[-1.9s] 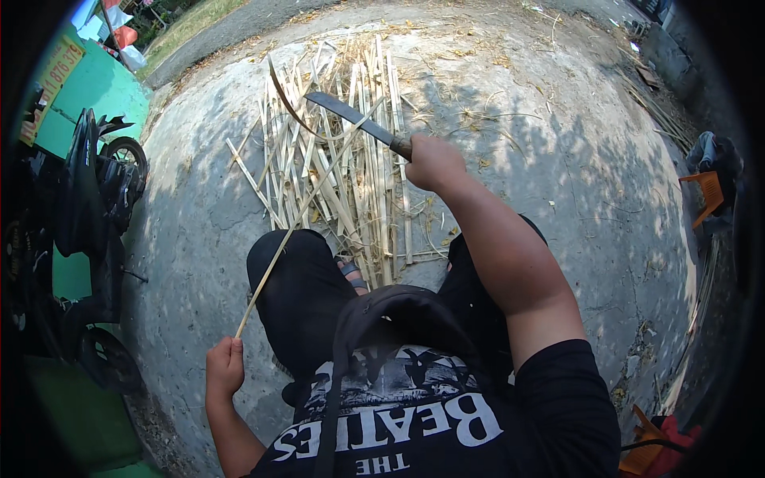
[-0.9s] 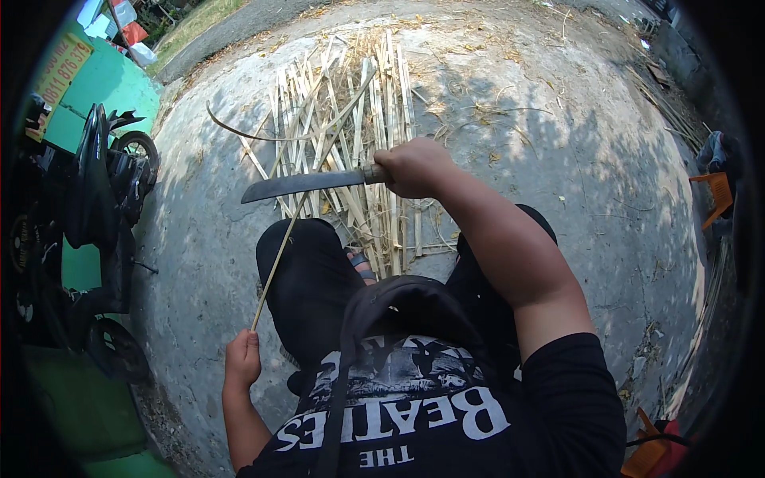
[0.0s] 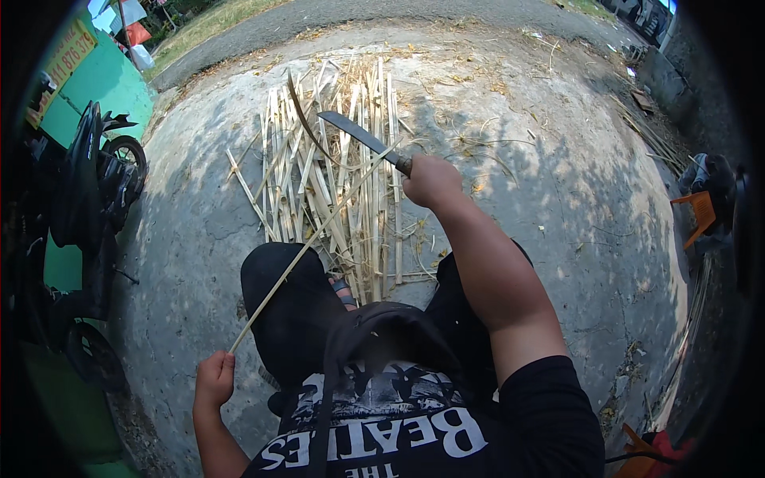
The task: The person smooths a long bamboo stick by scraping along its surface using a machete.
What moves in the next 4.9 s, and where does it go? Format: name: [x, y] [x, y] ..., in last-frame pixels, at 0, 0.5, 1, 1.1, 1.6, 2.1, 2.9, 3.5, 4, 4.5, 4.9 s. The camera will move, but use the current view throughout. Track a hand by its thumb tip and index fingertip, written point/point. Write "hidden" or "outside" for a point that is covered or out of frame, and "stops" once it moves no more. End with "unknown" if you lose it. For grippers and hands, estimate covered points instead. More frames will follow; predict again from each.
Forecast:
machete with wooden handle: [372, 143] [326, 171] [398, 126] [398, 127] [298, 241] [308, 210] [326, 194] [337, 164] [295, 236] [325, 181] [393, 129]
long bamboo stick: [314, 235] [313, 216] [307, 228] [293, 210] [311, 197] [314, 211] [317, 208] [309, 208] [317, 204] [308, 214] [314, 248]
left hand: [230, 353]/[227, 368] [243, 351]/[240, 366] [231, 355]/[229, 372] [235, 352]/[236, 368] [260, 322]/[260, 334] [251, 318]/[252, 330] [254, 320]/[253, 331] [255, 322]/[252, 333] [256, 328]/[257, 341] [252, 332]/[255, 347] [241, 366]/[245, 382]
right hand: [405, 183]/[413, 175] [376, 205]/[382, 197] [418, 169]/[421, 165] [408, 173]/[410, 170] [357, 221]/[360, 214] [370, 216]/[370, 208] [386, 203]/[384, 197] [390, 196]/[389, 190] [358, 221]/[360, 216] [380, 203]/[381, 196] [412, 175]/[416, 168]

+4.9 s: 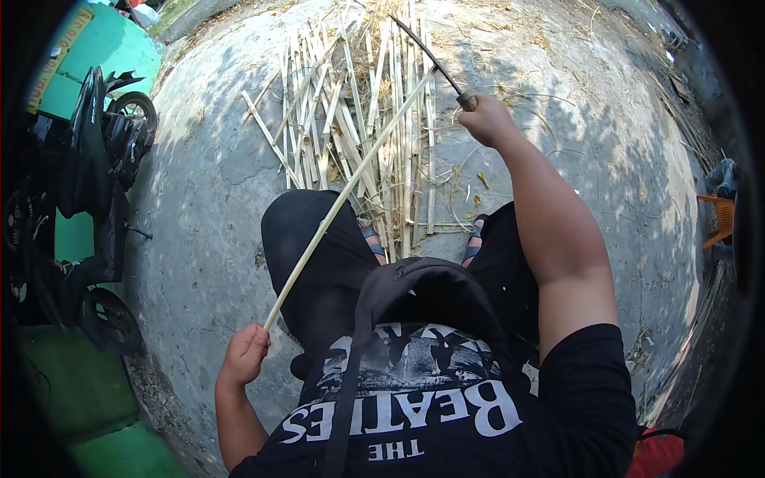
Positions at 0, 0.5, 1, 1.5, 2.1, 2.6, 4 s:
machete with wooden handle: [439, 67] [343, 185] [370, 134] [373, 116] [391, 101] [442, 61] [350, 122]
long bamboo stick: [345, 192] [353, 163] [357, 177] [352, 161] [356, 163] [357, 162] [340, 147]
left hand: [262, 327]/[266, 344] [293, 293]/[288, 301] [293, 294]/[285, 301] [288, 279]/[280, 298] [287, 279]/[278, 296] [278, 280]/[272, 297] [274, 279]/[278, 303]
right hand: [459, 119]/[462, 112] [414, 171]/[414, 165] [438, 155]/[430, 149] [434, 148]/[429, 141] [440, 143]/[437, 136] [461, 112]/[463, 106] [413, 153]/[414, 143]

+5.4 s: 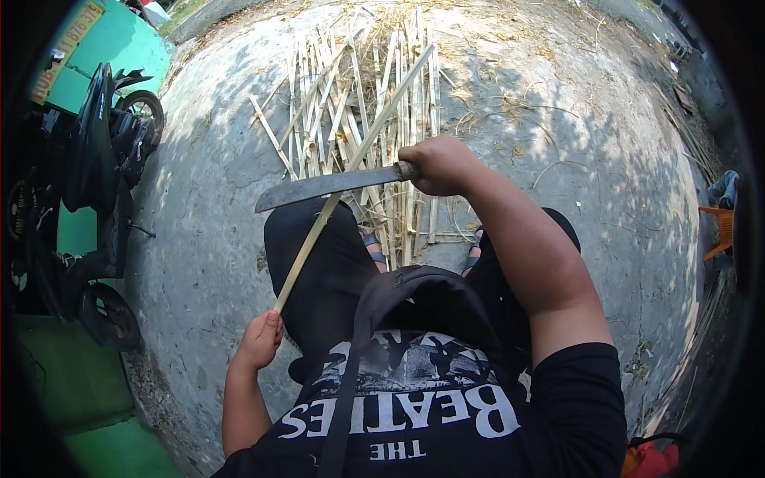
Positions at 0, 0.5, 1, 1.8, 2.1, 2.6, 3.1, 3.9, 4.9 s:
machete with wooden handle: [347, 182] [341, 178] [412, 76] [370, 120] [461, 81] [371, 97] [394, 91] [338, 162] [412, 78]
long bamboo stick: [345, 176] [350, 171] [342, 168] [349, 166] [327, 194] [332, 182] [345, 171] [340, 171] [325, 166]
left hand: [272, 309]/[278, 331] [274, 307]/[284, 329] [274, 306]/[281, 330] [271, 306]/[273, 323] [249, 339]/[251, 355] [262, 321]/[267, 336] [281, 297]/[282, 313] [272, 314]/[274, 332] [261, 315]/[262, 332]
right hand: [422, 169]/[418, 160] [410, 172]/[413, 165] [450, 131]/[451, 124] [442, 147]/[440, 139] [482, 128]/[486, 123] [433, 149]/[433, 138] [436, 141]/[437, 135] [411, 161]/[413, 154] [456, 120]/[458, 117]

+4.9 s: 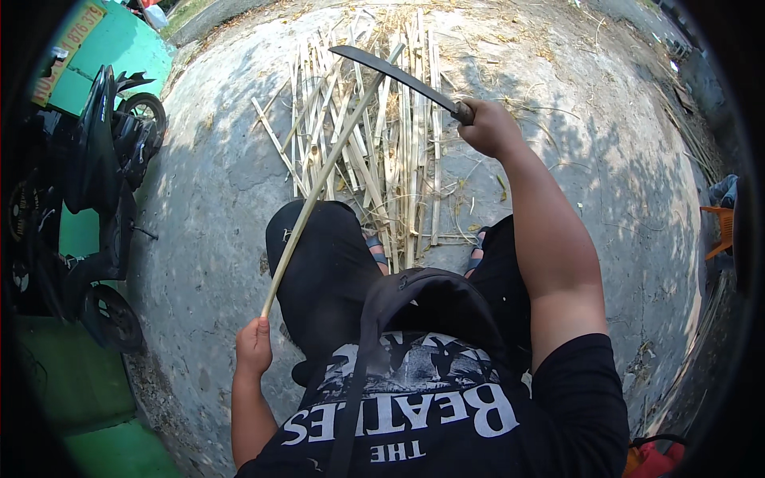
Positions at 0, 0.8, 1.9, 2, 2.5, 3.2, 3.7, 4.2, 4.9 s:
machete with wooden handle: [411, 81] [380, 90] [342, 189] [339, 198] [343, 175] [333, 178] [341, 159] [328, 181] [393, 88]
long bamboo stick: [326, 170] [341, 179] [349, 159] [348, 162] [349, 168] [347, 164] [347, 170] [345, 161] [341, 150]
left hand: [264, 318]/[265, 335] [259, 320]/[262, 343] [292, 292]/[289, 311] [292, 292]/[289, 311] [292, 289]/[288, 309] [291, 289]/[287, 307] stops
right hand: [456, 123]/[458, 120] [441, 133]/[443, 127] [419, 184]/[415, 172] [418, 187]/[414, 177] [417, 184]/[412, 174] [407, 181]/[404, 174] [411, 180]/[408, 174] [410, 178]/[406, 172] [437, 139]/[435, 133]

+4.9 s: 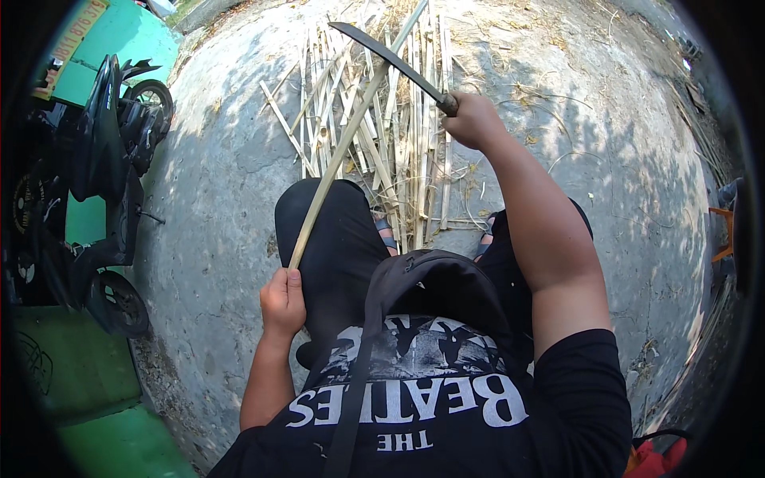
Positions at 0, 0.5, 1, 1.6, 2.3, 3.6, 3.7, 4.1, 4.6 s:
machete with wooden handle: [404, 68] [361, 102] [338, 194] [340, 144] [334, 166] [469, 60] [477, 55] [347, 177] [343, 161]
long bamboo stick: [350, 129] [346, 136] [361, 144] [357, 142] [353, 155] [355, 152] [356, 151] [365, 159] [360, 153]
left hand: [294, 268]/[294, 284] [294, 272]/[293, 287] [296, 270]/[294, 284] [290, 268]/[287, 285] [284, 293]/[282, 311] [295, 300]/[297, 316] [295, 299]/[297, 316] [296, 289]/[293, 310] [295, 288]/[291, 308]
right hand: [448, 120]/[446, 113] [436, 134]/[433, 128] [417, 171]/[413, 166] [420, 154]/[416, 146] [418, 162]/[412, 154] [462, 111]/[465, 112] [467, 106]/[469, 106] [423, 151]/[424, 147] [422, 158]/[419, 151]

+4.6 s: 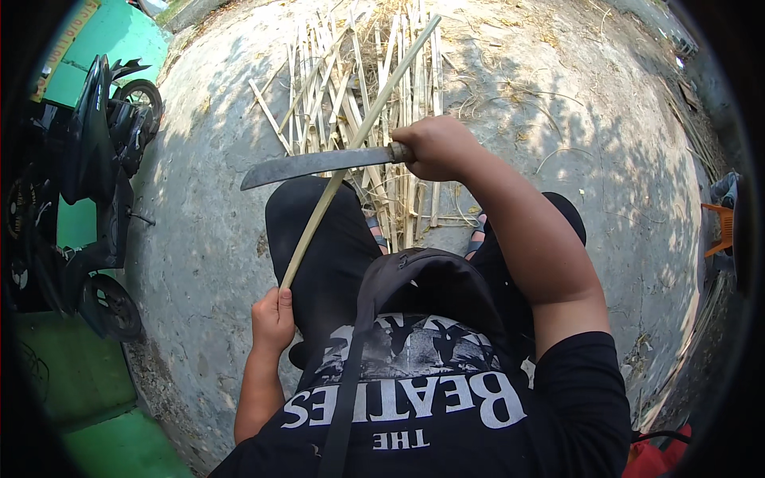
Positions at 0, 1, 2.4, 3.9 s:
machete with wooden handle: [335, 159] [433, 56] [372, 82] [331, 183]
long bamboo stick: [351, 151] [343, 163] [333, 160] [344, 152]
left hand: [287, 288]/[283, 308] [277, 286]/[279, 310] [281, 305]/[270, 319] [277, 298]/[275, 320]
right hand: [414, 156]/[411, 149] [459, 109]/[460, 101] [428, 133]/[431, 125] [411, 162]/[408, 154]

